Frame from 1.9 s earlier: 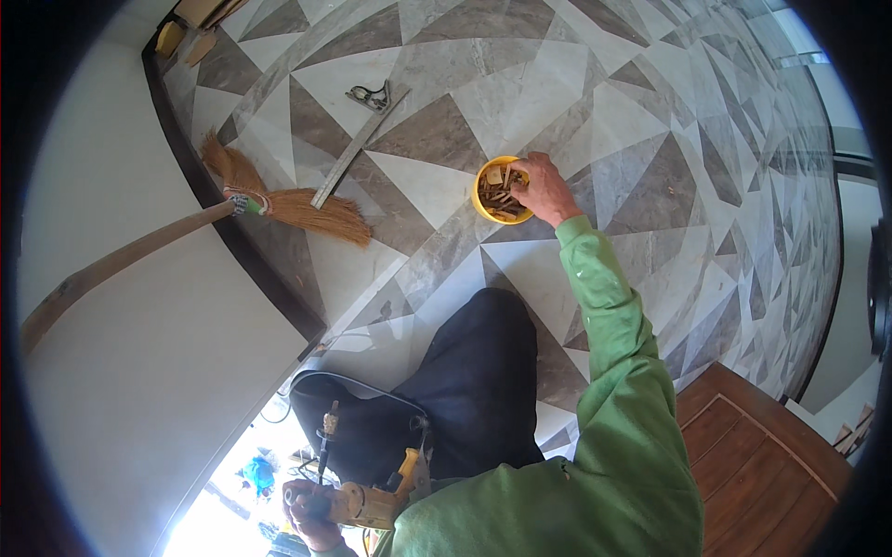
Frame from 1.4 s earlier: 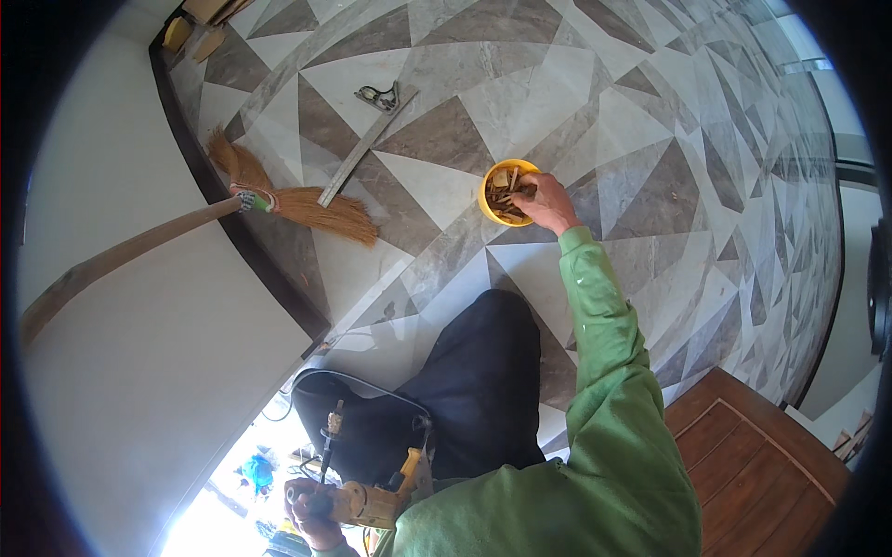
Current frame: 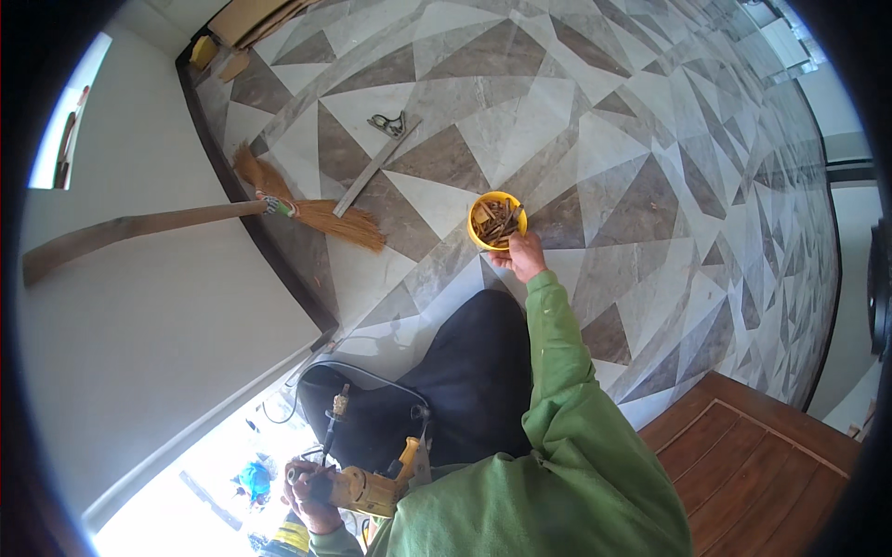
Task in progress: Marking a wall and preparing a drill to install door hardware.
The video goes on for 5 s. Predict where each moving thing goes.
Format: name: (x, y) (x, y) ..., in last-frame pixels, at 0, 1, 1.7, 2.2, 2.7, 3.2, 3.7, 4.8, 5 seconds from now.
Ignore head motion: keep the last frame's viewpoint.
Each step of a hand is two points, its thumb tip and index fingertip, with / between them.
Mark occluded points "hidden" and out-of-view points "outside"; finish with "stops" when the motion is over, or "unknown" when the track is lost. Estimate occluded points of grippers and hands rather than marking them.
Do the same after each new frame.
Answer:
yellow plastic tub of screws and plugs: (496, 221) (446, 347) (446, 351) (453, 352) (482, 357) (516, 357) (521, 373) (506, 385) (503, 388)
right hand: (508, 232)/(494, 233) (458, 375)/(460, 341) (460, 375)/(463, 341) (471, 375)/(476, 333) (515, 356)/(504, 318) (552, 350)/(528, 326) (544, 349)/(520, 326) (538, 407)/(522, 338) (537, 406)/(519, 342)

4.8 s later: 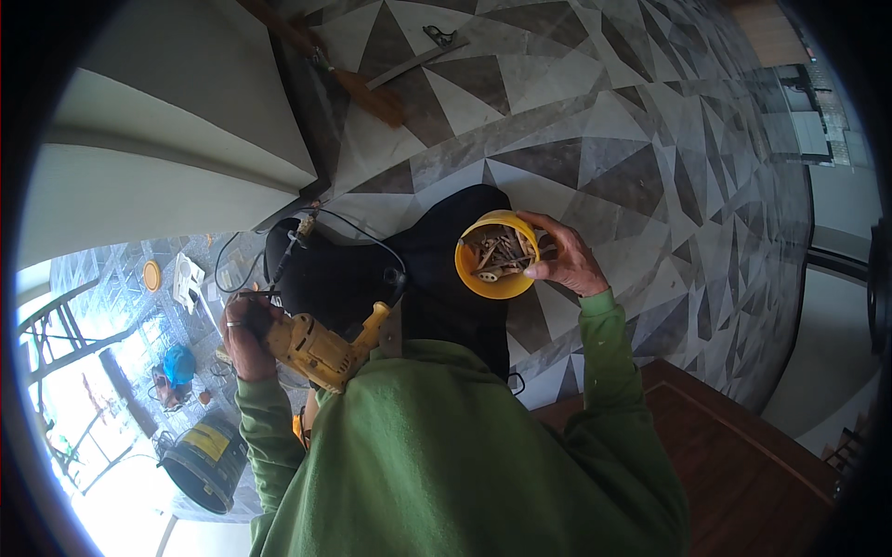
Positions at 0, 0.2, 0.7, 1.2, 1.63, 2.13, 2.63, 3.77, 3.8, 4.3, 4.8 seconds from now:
yellow plastic tub of screws and plugs: (498, 255) (497, 252) (516, 243) (521, 234) (484, 159) (477, 152) stops
right hand: (529, 276)/(522, 215) (533, 265)/(519, 216) (548, 266)/(552, 216) (551, 246)/(549, 209) (510, 161)/(503, 138) (495, 134)/(488, 125) (465, 147)/(477, 138) (483, 162)/(475, 141) (483, 160)/(475, 143) (484, 144)/(494, 148) (491, 137)/(496, 146)

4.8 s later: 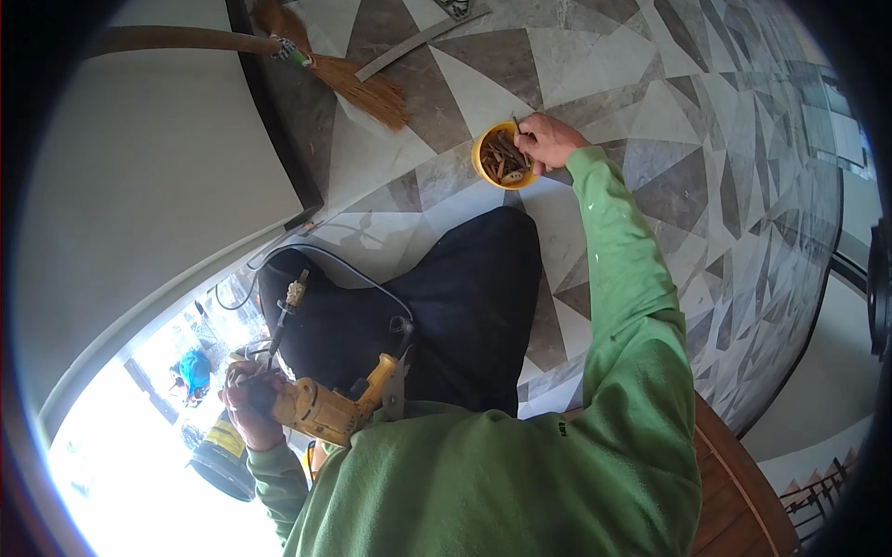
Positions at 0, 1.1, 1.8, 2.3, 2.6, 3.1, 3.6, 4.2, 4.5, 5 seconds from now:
small beige wall plug: hidden hidden hidden (506, 142) (517, 133) (527, 127) (517, 134) (512, 135) stops
right hand: (518, 140)/(525, 149) (496, 155)/(486, 140) (485, 158)/(480, 141) (511, 148)/(512, 133) (524, 141)/(524, 124) (534, 134)/(531, 119) (531, 136)/(528, 120) (511, 160)/(515, 152) (526, 145)/(532, 137) (520, 134)/(527, 128)

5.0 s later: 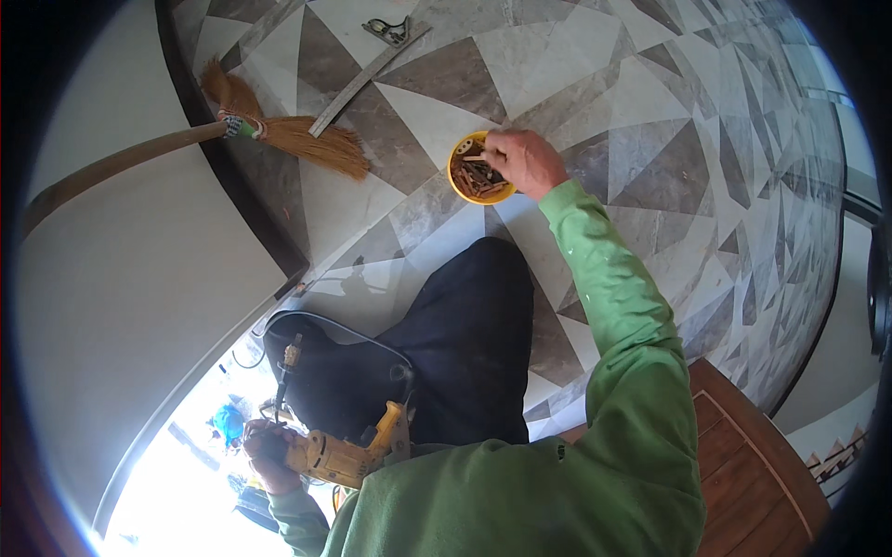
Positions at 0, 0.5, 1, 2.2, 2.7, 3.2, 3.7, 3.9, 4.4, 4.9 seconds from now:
right hand: (486, 156)/(493, 148) (468, 184)/(479, 174) (479, 182)/(485, 171) (503, 162)/(512, 158) (523, 162)/(525, 157) (504, 179)/(502, 166) (506, 197)/(491, 185) (529, 172)/(514, 165) (530, 166)/(520, 154) (509, 184)/(502, 162)

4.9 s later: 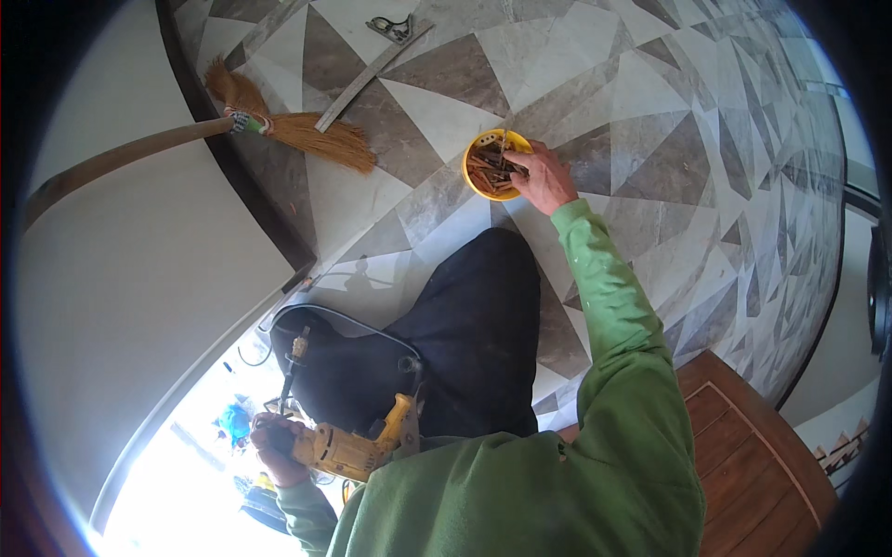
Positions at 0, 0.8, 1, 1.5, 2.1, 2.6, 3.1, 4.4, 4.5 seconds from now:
left hand: (257, 427)/(266, 415) (259, 424)/(268, 414) (259, 423)/(267, 413) (256, 423)/(266, 414) (256, 423)/(264, 413) (253, 423)/(263, 412) (254, 422)/(263, 413) (252, 413)/(267, 406) (253, 407)/(268, 403)
right hand: (514, 177)/(507, 155) (536, 159)/(545, 157) (539, 156)/(548, 154) (509, 159)/(513, 156) (493, 159)/(495, 156) (518, 155)/(520, 148) (493, 156)/(493, 153) (547, 171)/(549, 162) (555, 180)/(559, 168)

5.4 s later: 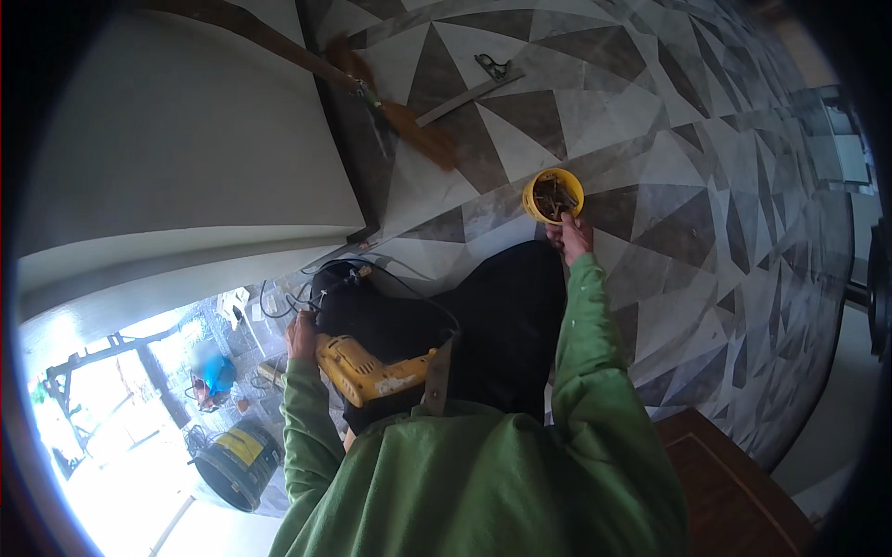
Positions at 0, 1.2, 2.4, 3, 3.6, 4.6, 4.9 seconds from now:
yellow plastic tub of screws and plugs: (553, 196) (555, 198) (555, 198) (576, 197) (549, 198) (342, 408) (342, 411)
yellow corded power drill: (360, 370) (359, 359) (424, 247) (403, 258) stops
left hand: (306, 314)/(311, 311) (314, 310)/(325, 306) (367, 239)/(357, 233) (356, 247)/(355, 240) (367, 284)/(346, 264) (346, 364)/(380, 340) (342, 368)/(374, 335)
right hand: (561, 209)/(556, 214) (371, 382)/(383, 326) (432, 267)/(429, 232) (593, 213)/(611, 222) (561, 218)/(556, 216) (388, 445)/(383, 365) (394, 439)/(380, 360)

